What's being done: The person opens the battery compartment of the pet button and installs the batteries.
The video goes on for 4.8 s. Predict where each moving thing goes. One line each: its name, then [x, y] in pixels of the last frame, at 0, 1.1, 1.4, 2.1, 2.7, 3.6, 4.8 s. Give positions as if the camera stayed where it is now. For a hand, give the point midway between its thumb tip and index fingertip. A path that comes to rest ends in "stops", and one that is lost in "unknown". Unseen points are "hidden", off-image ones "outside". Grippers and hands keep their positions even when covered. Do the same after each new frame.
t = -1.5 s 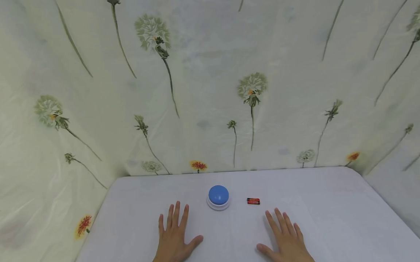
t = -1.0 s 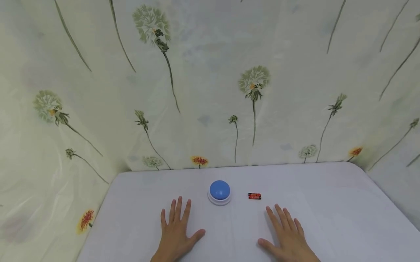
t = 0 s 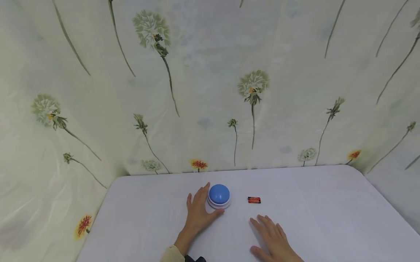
blue and white pet button: [219, 196] [219, 200] [219, 204] [221, 205] [222, 204] [224, 202] [225, 211]
left hand: [224, 194] [224, 198] [224, 201] stops
right hand: [255, 228] [240, 210] [237, 206] [235, 204] [237, 203] stops

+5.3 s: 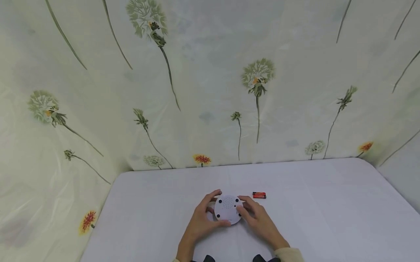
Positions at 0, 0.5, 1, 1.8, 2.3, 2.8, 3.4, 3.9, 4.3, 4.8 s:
right hand: [243, 200] [244, 199] [243, 197] [234, 207] [234, 209] [235, 210] [233, 212] [235, 212] [237, 212] [239, 214]

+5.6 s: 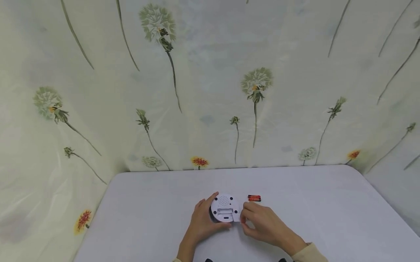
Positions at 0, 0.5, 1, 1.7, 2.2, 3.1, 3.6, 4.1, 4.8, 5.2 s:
white battery cover: [241, 218] [247, 223] [249, 231] stops
right hand: [250, 220] [256, 225] [258, 231] [257, 224] [265, 201] [263, 199] stops

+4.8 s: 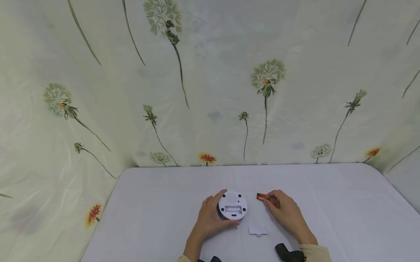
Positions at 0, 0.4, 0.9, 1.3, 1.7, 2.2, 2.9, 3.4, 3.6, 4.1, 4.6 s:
red and black battery: [263, 199] [262, 197] [259, 197] [256, 198] [251, 202] [247, 205] [243, 208] [241, 209] [240, 209] [238, 208] [234, 209]
right hand: [271, 198] [271, 195] [267, 196] [265, 197] [260, 199] [256, 202] [252, 205] [249, 207] [249, 207] [248, 207] [245, 208]

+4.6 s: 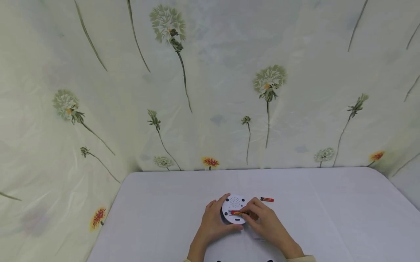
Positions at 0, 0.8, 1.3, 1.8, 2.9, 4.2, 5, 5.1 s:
right hand: [248, 212] [249, 210] [248, 210] [248, 209] [248, 209] [271, 191] [271, 198] [271, 199]

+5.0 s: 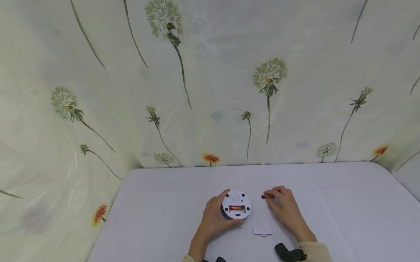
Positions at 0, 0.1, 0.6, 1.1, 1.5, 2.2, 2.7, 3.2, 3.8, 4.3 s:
red and black battery: [268, 196] [268, 197] [267, 196] [260, 196] [257, 195] [249, 199] [243, 203] [240, 205] [239, 209] [238, 210]
right hand: [272, 194] [272, 195] [271, 195] [264, 194] [261, 194] [253, 198] [248, 202] [246, 204] [244, 207] [243, 208]

